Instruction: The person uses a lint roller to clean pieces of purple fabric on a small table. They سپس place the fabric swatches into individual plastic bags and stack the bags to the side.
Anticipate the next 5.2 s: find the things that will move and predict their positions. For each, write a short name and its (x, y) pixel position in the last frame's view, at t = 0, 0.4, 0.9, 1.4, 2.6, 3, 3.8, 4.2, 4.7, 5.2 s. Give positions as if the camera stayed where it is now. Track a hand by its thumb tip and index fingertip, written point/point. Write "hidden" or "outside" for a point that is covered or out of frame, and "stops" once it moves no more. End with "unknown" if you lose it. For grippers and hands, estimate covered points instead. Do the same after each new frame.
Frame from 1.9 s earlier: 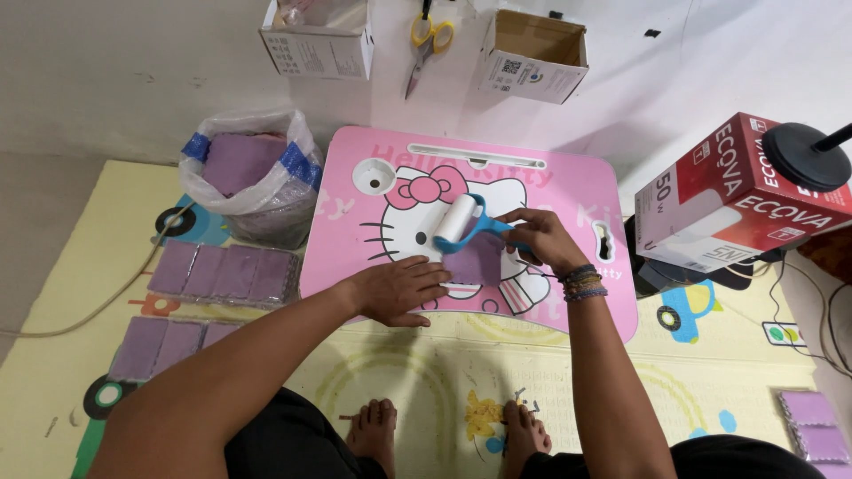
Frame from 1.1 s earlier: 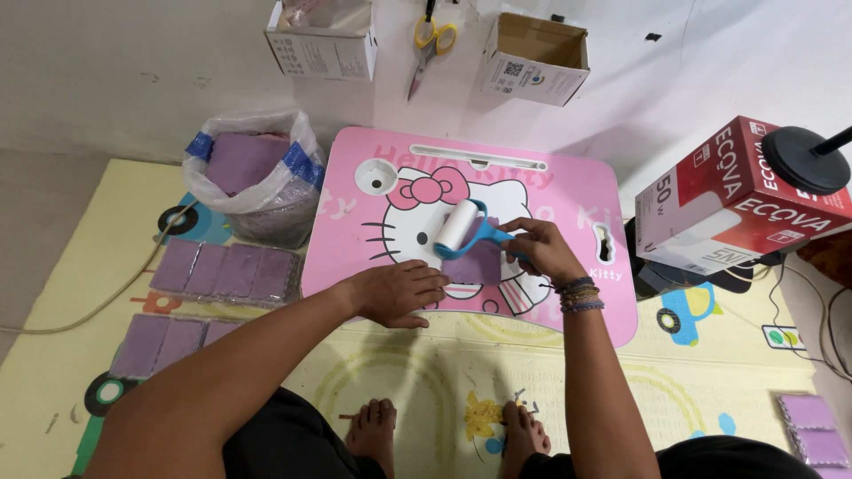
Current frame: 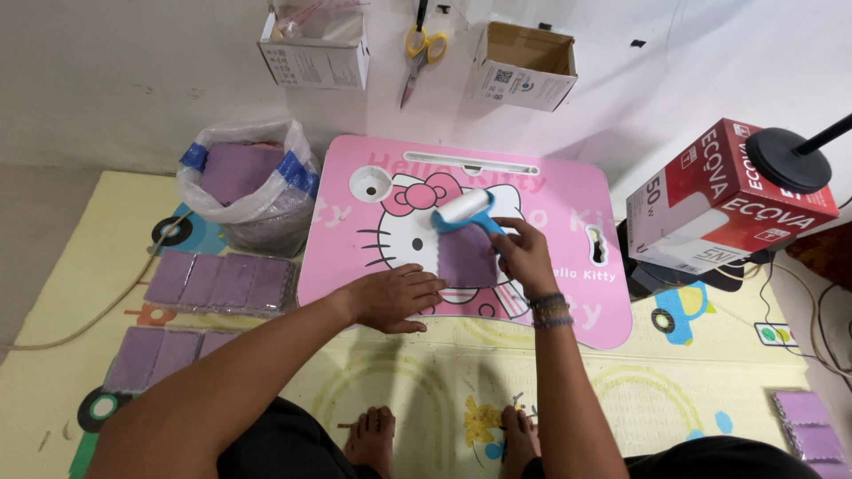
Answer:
blue lint roller: (473, 217) (501, 273) (490, 232) (500, 261) (459, 212) (459, 208) (578, 33) (538, 71) (536, 81) (536, 81)
purple fabric swatch: (466, 255) (466, 255) (466, 255) (466, 255) (466, 255) (466, 255) (466, 255) (466, 255) (466, 255) (486, 285)
left hand: (426, 331)/(438, 301) (439, 334)/(450, 301) (441, 334)/(449, 302) (433, 312)/(442, 285) (419, 296)/(426, 265) (417, 294)/(424, 262) (416, 292)/(425, 263) (418, 293)/(428, 261) (434, 287)/(444, 257) (446, 341)/(464, 296)
right hand: (494, 236)/(492, 222) (514, 302)/(517, 283) (505, 252)/(505, 236) (514, 286)/(515, 267) (471, 233)/(473, 216) (470, 232)/(460, 230) (575, 100)/(566, 65) (555, 100)/(534, 88) (501, 247)/(497, 215) (504, 331)/(496, 287)

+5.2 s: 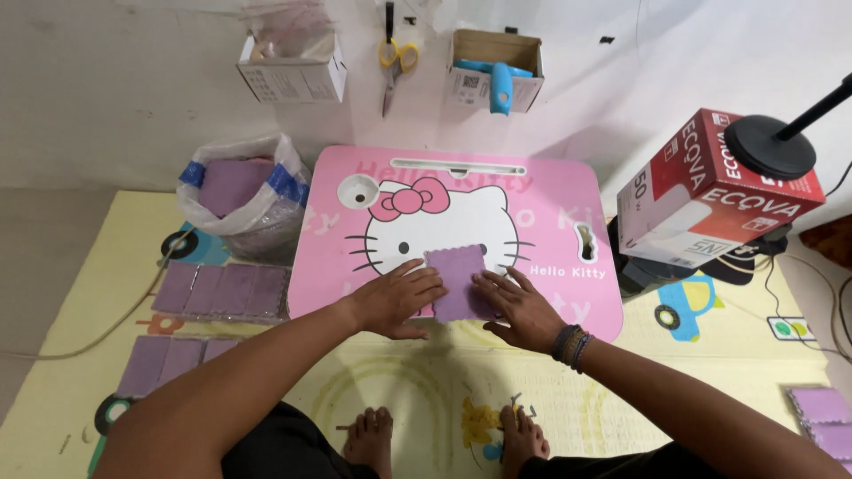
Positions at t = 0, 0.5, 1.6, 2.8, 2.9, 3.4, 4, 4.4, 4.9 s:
blue lint roller: (498, 79) (498, 79) (498, 79) (498, 79) (498, 79) (498, 79) (492, 80) (516, 57) (493, 256)
purple fabric swatch: (461, 282) (458, 281) (458, 281) (453, 266) (452, 263) (461, 264) stops
left hand: (426, 339)/(443, 294) (435, 317)/(442, 272) (440, 287)/(430, 258) (442, 285)/(436, 274) (448, 288)/(438, 276) (464, 292)/(449, 274) (460, 290)/(444, 281) (451, 291)/(439, 280) (454, 298)/(442, 282)
right hand: (485, 327)/(474, 284) (491, 304)/(486, 295) (479, 280)/(489, 275) (464, 274)/(470, 253) (464, 266)/(465, 243) (523, 274)/(536, 261) (508, 65)/(484, 83) (508, 112)/(501, 89) (505, 280)/(511, 265)

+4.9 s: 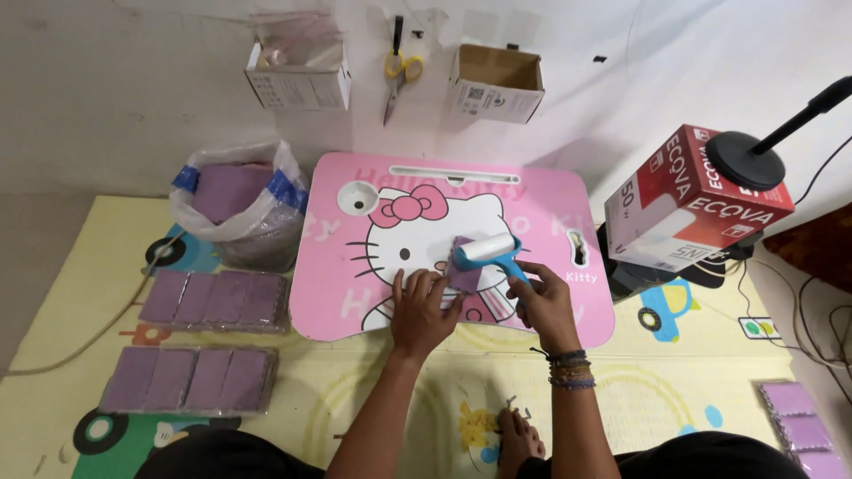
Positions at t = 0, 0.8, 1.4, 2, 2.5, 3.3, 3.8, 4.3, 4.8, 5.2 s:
blue lint roller: (495, 257) (503, 256) (488, 246) (503, 231) (483, 235) (472, 233) (489, 229) (477, 231) (487, 258) (497, 285)
left hand: (459, 298)/(448, 282) (463, 291)/(454, 272) (453, 283)/(447, 266) (510, 319)/(496, 287) (506, 318)/(492, 291) (506, 319)/(493, 294) (507, 320)/(492, 293) (505, 321)/(492, 295) (431, 274)/(425, 267) (431, 272)/(427, 265)
right hand: (512, 279)/(516, 265) (518, 279)/(523, 262) (500, 267)/(502, 250) (536, 230)/(527, 221) (513, 236)/(505, 227) (504, 235)/(495, 226) (523, 229)/(513, 221) (506, 236)/(498, 226) (504, 283)/(506, 267) (508, 316)/(513, 301)

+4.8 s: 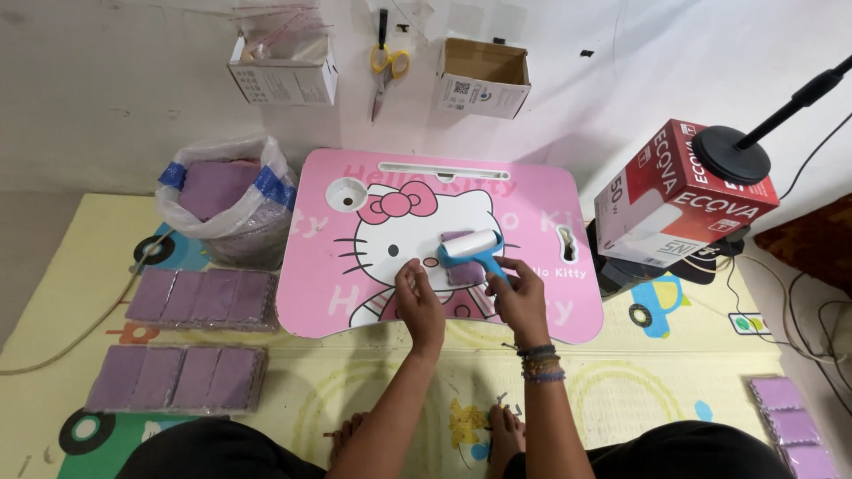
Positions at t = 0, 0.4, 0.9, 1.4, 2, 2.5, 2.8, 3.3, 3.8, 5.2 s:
blue lint roller: (477, 253) (486, 280) (491, 288) (481, 259) (474, 237) (476, 226) (489, 244) (475, 246) (468, 236) (445, 253)
left hand: (419, 269)/(414, 262) (419, 267)/(415, 260) (435, 274)/(430, 261) (491, 314)/(476, 286) (491, 312)/(477, 288) (482, 309)/(471, 290) (469, 312)/(462, 293) (471, 311)/(463, 292) (470, 310)/(463, 292) (488, 341)/(488, 323)
right hand: (491, 277)/(494, 262) (495, 310)/(500, 295) (511, 313)/(513, 299) (493, 279)/(497, 269) (487, 256)/(490, 246) (490, 244)/(493, 234) (514, 260)/(512, 248) (498, 262)/(496, 250) (491, 252)/(487, 239) (471, 269)/(464, 254)

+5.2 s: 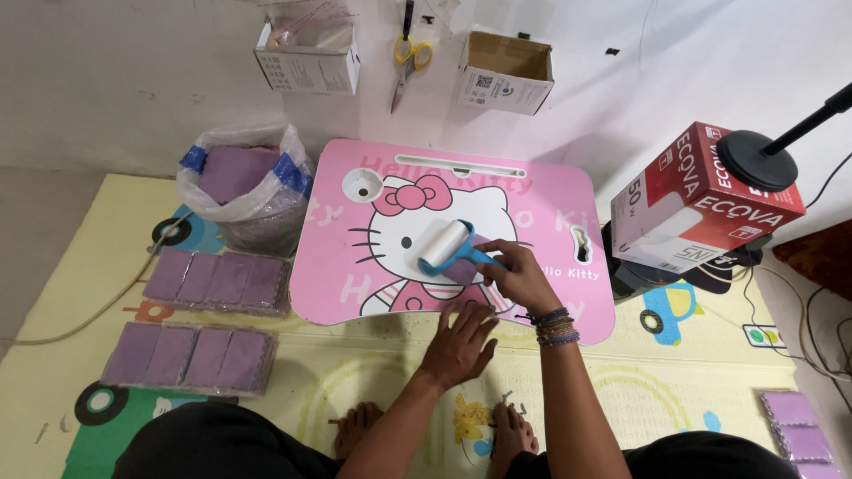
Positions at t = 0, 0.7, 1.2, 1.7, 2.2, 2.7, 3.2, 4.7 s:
blue lint roller: (457, 250) (484, 247) (475, 235) (484, 225) (479, 274) (496, 258) (474, 236) (655, 57)
left hand: (496, 340)/(497, 322) (478, 318)/(475, 299) (479, 318)/(475, 301) (486, 323)/(477, 299) (491, 344)/(492, 314) (485, 319)/(476, 291) (487, 313)/(472, 285) (419, 263)/(401, 254)
right hand: (482, 267)/(476, 252) (510, 265)/(506, 251) (498, 253)/(494, 240) (505, 246)/(504, 234) (495, 300)/(495, 286) (516, 280)/(516, 268) (493, 254)/(492, 244) (632, 119)/(632, 88)

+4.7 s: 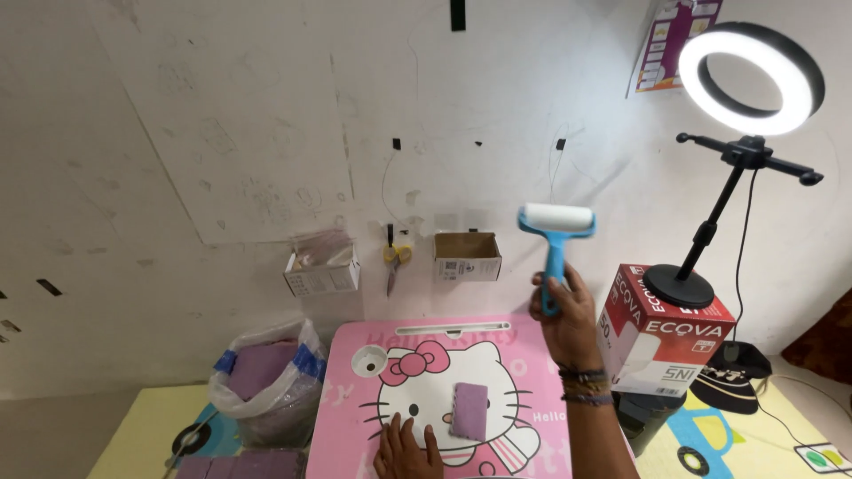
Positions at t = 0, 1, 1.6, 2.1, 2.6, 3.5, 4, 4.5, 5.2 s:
blue lint roller: (555, 238) (475, 261) stops
small clear plastic bag: hidden hidden hidden hidden hidden (344, 239) (463, 318) (462, 348) (465, 345)
left hand: (428, 427)/(411, 420) (425, 425)/(413, 419) (354, 315)/(356, 301) (323, 272)/(333, 265) (322, 263)/(329, 255) (333, 240)/(335, 232) (416, 306)/(416, 295) (436, 340)/(415, 323) (444, 350)/(437, 326)
right hand: (551, 280)/(547, 259) (505, 275)/(470, 298) (547, 364)/(559, 374) (543, 368)/(560, 379) (547, 369)/(564, 382) (534, 361)/(557, 378) (526, 291)/(453, 318) (477, 349)/(477, 332) (503, 307)/(485, 340)

